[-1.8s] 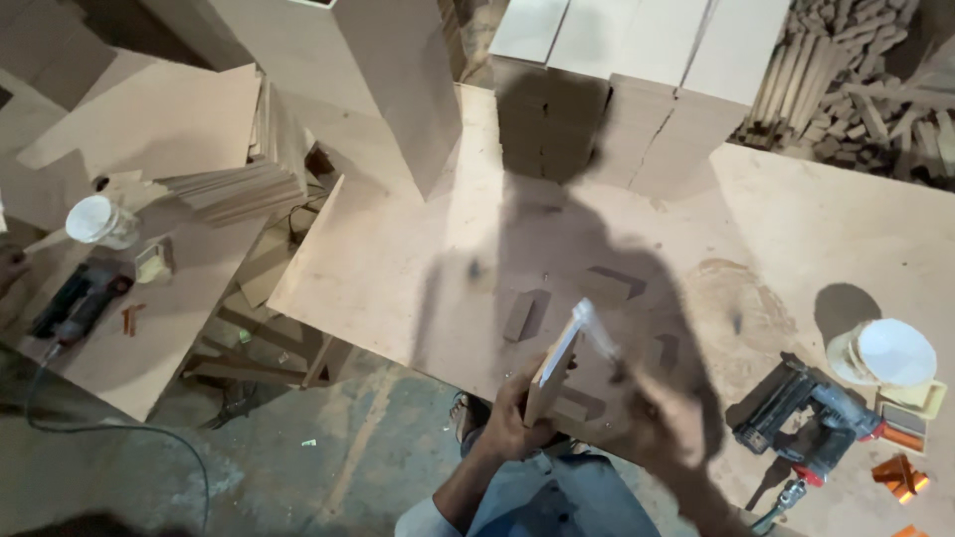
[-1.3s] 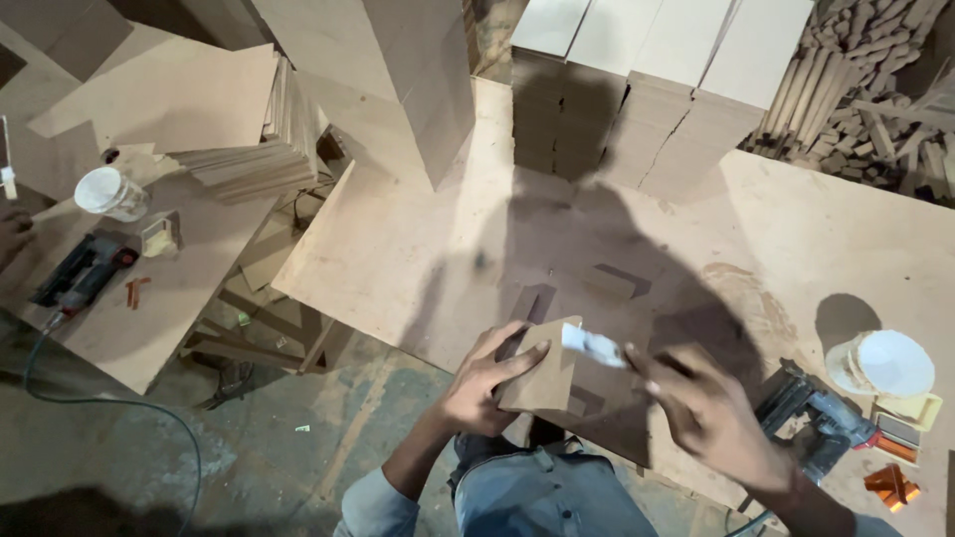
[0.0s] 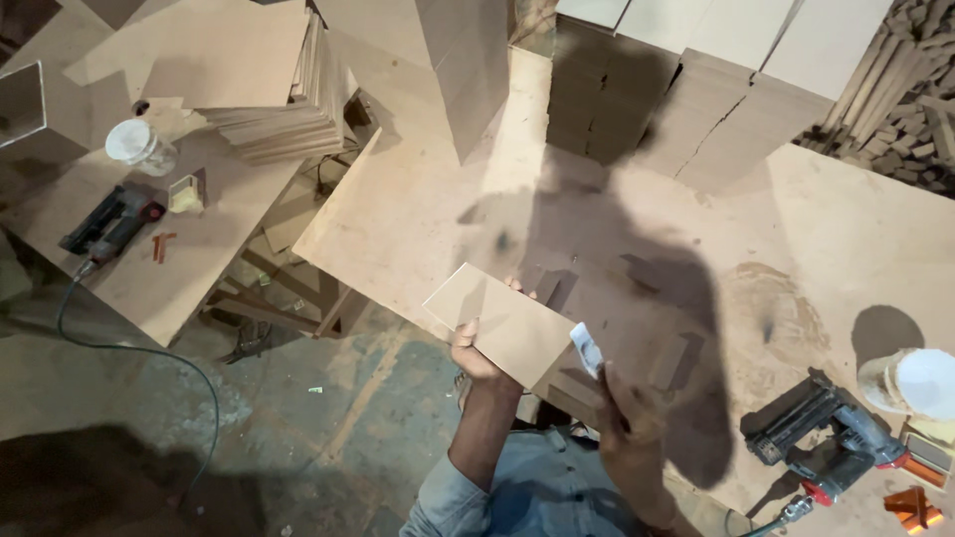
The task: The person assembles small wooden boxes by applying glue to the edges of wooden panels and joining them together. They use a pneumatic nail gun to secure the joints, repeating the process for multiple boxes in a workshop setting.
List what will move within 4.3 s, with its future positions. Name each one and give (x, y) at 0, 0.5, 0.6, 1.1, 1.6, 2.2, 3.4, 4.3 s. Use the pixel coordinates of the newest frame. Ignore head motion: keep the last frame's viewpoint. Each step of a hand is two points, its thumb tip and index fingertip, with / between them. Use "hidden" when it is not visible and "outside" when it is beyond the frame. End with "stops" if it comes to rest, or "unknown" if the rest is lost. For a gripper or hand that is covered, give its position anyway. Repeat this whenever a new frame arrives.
glue brush: (603, 376) (639, 359) (624, 378) (660, 339) (686, 309) (609, 429) outside outside
wooden panel with glued edges: (500, 325) (498, 327) (500, 327) (589, 336) (590, 379) (539, 323) (516, 306) (401, 269)
wooden panel with glued edges: hidden hidden hidden (596, 339) hidden hidden hidden (650, 367)
left hand: (470, 322)/(490, 276) (467, 326)/(492, 276) (466, 327)/(491, 277) (594, 374)/(571, 321) (568, 394)/(579, 380) (527, 332)/(537, 326) (527, 354)/(524, 333) (382, 262)/(430, 248)
right hand: (602, 397)/(610, 367) (646, 392)/(653, 357) (633, 414)/(625, 374) (608, 378)/(651, 344) (670, 344)/(669, 323) (619, 448)/(614, 421) (888, 363)/(908, 328) (674, 382)/(684, 386)

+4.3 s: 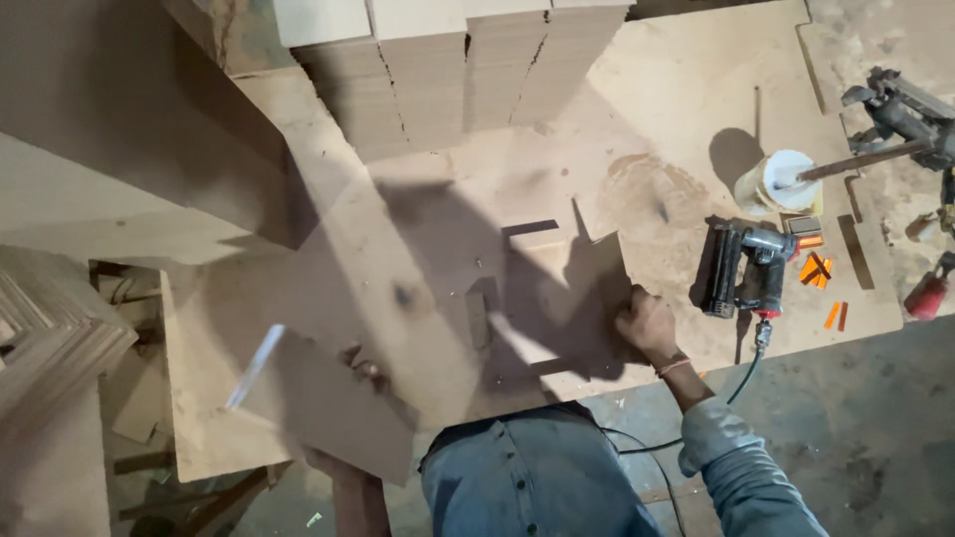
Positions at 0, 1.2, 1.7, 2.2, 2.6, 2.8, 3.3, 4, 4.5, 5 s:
wooden panel with glued edges: (325, 403) (487, 327) (487, 329) (486, 327) (487, 328) (485, 330) (486, 332) (487, 330) (494, 328) (492, 322)
wooden panel with glued edges: (600, 306) (619, 294) (619, 294) (619, 294) (619, 294) (619, 294) (620, 301) (616, 306) (616, 303) (607, 288)
plain wooden panel: hidden outside (592, 125) (528, 239) (519, 254) (516, 255) (542, 244) stops
left hand: (300, 417)/(335, 355) (494, 300)/(465, 265) (491, 299)/(465, 262) (489, 298)/(454, 258) (485, 294)/(467, 247) (483, 295)/(466, 253) (481, 296)/(463, 256) (483, 296)/(469, 257) (480, 291)/(468, 251) (487, 277)/(460, 243)
right hand: (619, 297)/(627, 293) outside (551, 112)/(547, 112) (585, 254)/(575, 235) (563, 266)/(540, 239) (562, 272)/(537, 242) (595, 272)/(589, 227) (594, 283)/(587, 242) (587, 273)/(591, 224) outside

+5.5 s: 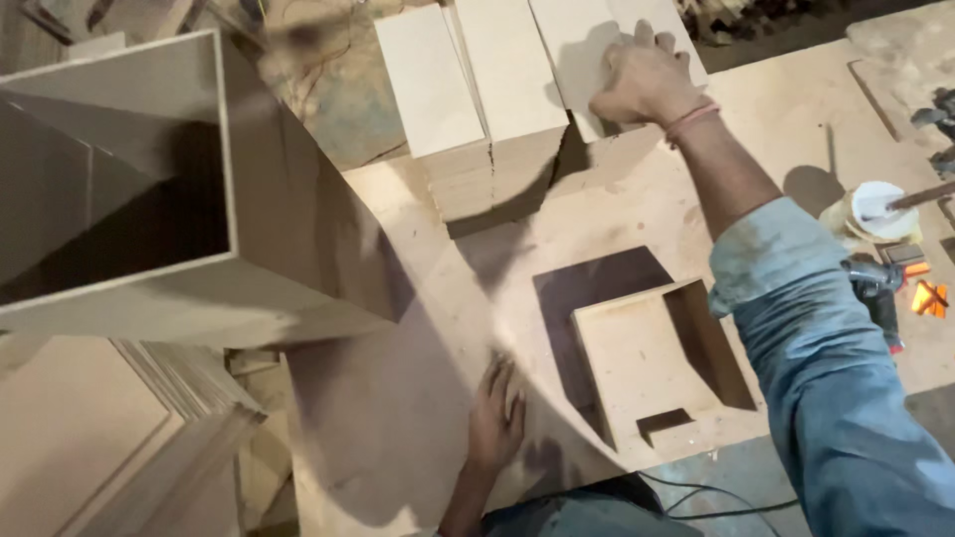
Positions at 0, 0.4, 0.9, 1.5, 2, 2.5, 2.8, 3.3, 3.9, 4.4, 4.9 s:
wooden panel with glued edges: (592, 380) (592, 380) (592, 380) (575, 374) (575, 373) (568, 374) (569, 374) (575, 373) (610, 383) stops
wooden panel with glued edges: (706, 343) (706, 343) (706, 343) (706, 343) (706, 343) (706, 343) (706, 343) (706, 343) (692, 333) (702, 325) (718, 324)
plain wooden panel: (619, 60) (611, 69) (718, 391) (671, 458) (667, 453) (658, 450) (672, 436) (650, 435) (629, 429) (614, 427) (616, 431)
left hand: (517, 394)/(506, 360) (521, 408)/(518, 381) (569, 468)/(596, 413) (563, 478)/(585, 440) (572, 485)/(585, 448) (564, 470)/(576, 446) (567, 464)/(576, 440) (580, 452)/(581, 431) (715, 432)/(692, 374) (691, 413)/(681, 372) (692, 413)/(691, 370)
right hand: (588, 98)/(607, 57) (578, 135)/(618, 73) (709, 414)/(702, 391) (664, 459)/(656, 464) (661, 454)/(657, 468) (639, 441)/(639, 457) (664, 449)/(712, 433) (634, 464)/(634, 444) (709, 415)/(711, 405) (692, 399)/(686, 392) (694, 403)/(684, 395)

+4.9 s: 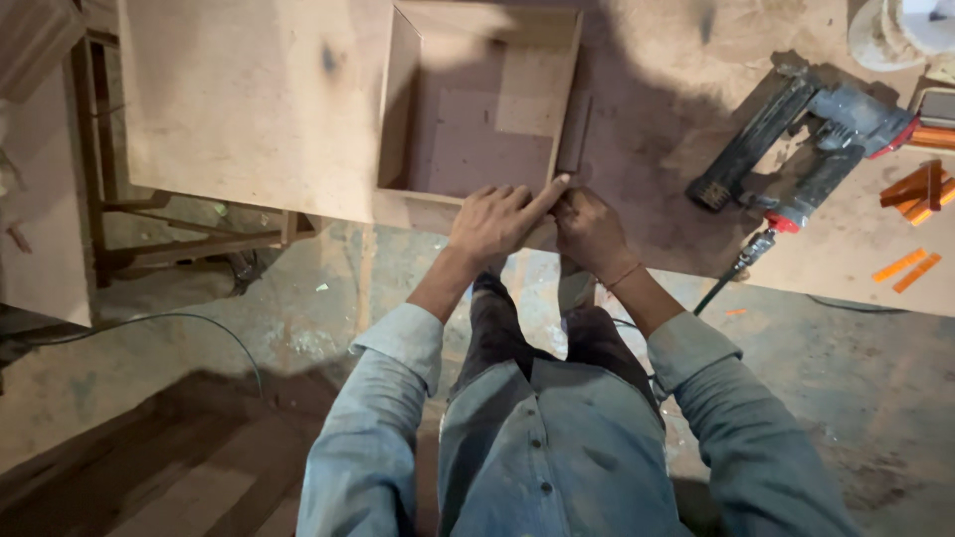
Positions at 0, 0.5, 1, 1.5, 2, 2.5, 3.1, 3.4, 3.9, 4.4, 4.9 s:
pneumatic nail gun: (806, 146) (798, 139) (723, 223) (599, 262) (610, 256) (608, 251) (613, 251) (613, 251) (613, 256) (615, 258) (587, 273)
wooden panel with glued edges: (564, 98) (561, 134) stops
plain wooden panel: (451, 201) (436, 210) (426, 210) (420, 212) (425, 211) (425, 211) (428, 208) (428, 207) (425, 205) (426, 203) (453, 202)
left hand: (546, 222)/(565, 174) (535, 219)/(554, 174) (522, 221)/(537, 195) (514, 222)/(520, 213) (514, 225)/(525, 211) (516, 225)/(528, 210) (519, 222)/(539, 177) (519, 220)/(539, 177) (514, 221)/(538, 171) (519, 222)/(541, 172) (520, 253)/(537, 254)
right hand: (552, 211)/(545, 199) (802, 185)/(866, 168) (716, 247)/(721, 242) (580, 282)/(570, 279) (594, 276)/(585, 273) (590, 274)/(583, 270) (593, 282)/(587, 268) (592, 281)/(586, 269) (597, 291)/(594, 275) (599, 294)/(595, 274) (574, 318)/(599, 255)

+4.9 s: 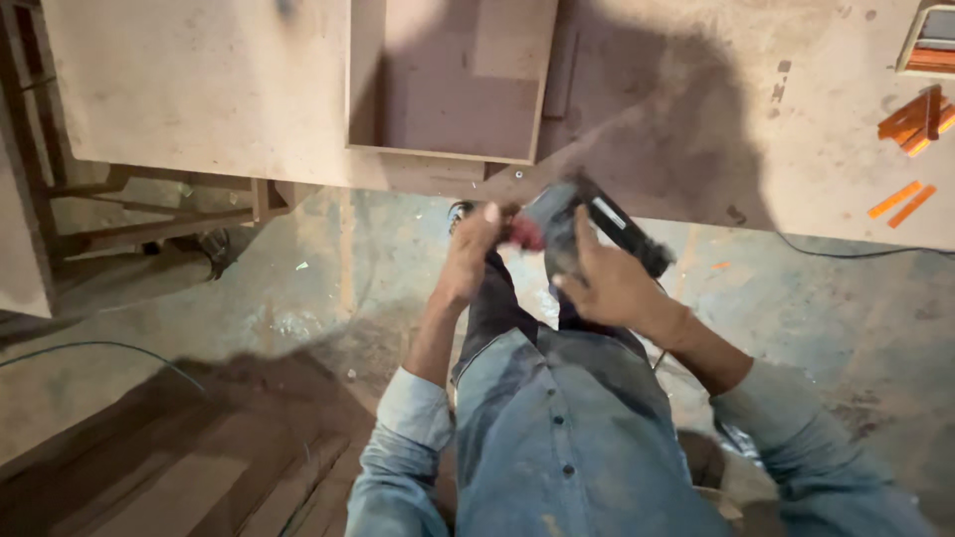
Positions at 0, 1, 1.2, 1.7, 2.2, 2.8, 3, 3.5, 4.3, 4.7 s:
pneumatic nail gun: (579, 227) (576, 226) (577, 225) (578, 230) (579, 251) (663, 168) (656, 126) (592, 150) (597, 154) (602, 157)
plain wooden panel: hidden hidden hidden hidden hidden outside (450, 10) (428, 47) (428, 74) (430, 65)
left hand: (507, 212)/(524, 213) (544, 215)/(526, 204) (542, 218)/(521, 202) (543, 225)/(523, 204) (534, 248)/(519, 230) (570, 4)/outside (560, 2)/(546, 22) (519, 84)/(511, 78) (520, 113)/(513, 105) (520, 125)/(492, 91)
right hand: (565, 278)/(588, 211) (570, 286)/(564, 231) (568, 289)/(564, 231) (568, 297)/(567, 235) (576, 319)/(575, 251) (649, 192)/(668, 177) (657, 133)/(653, 140) (597, 169)/(597, 169) (601, 174)/(599, 171) (598, 178)/(599, 172)

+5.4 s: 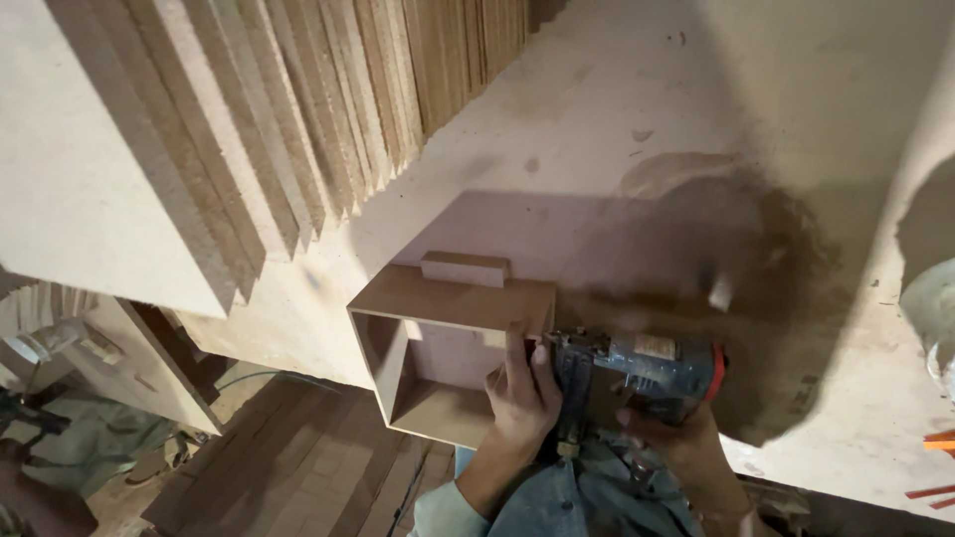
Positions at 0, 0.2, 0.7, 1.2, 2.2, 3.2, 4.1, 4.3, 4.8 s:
pneumatic nail gun: (630, 385) (629, 384) (639, 383) (678, 233) (656, 228) (672, 243) (682, 247) (680, 222) (707, 195)
plain wooden panel: (451, 300) (451, 299) (451, 298) (483, 287) (496, 293) (499, 289) (499, 287) (498, 284) (514, 278)
plain wooden panel: (445, 413) (445, 413) (445, 413) (445, 413) (445, 413) (445, 413) (445, 413) (445, 413) (467, 428)
left hand: (537, 346)/(515, 319) (537, 347)/(517, 318) (536, 347)/(516, 322) (590, 351)/(546, 311) (614, 360)/(570, 319) (614, 355)/(573, 313) (614, 354)/(568, 311) (619, 354)/(573, 307) (440, 294)/(425, 242)
right hand: (622, 416)/(621, 393) (620, 415)/(621, 388) (629, 415)/(635, 391) (700, 245)/(693, 181) (674, 231)/(680, 194) (695, 260)/(722, 239) (711, 264)/(720, 227) (703, 246)/(710, 195) (702, 222)/(712, 206)

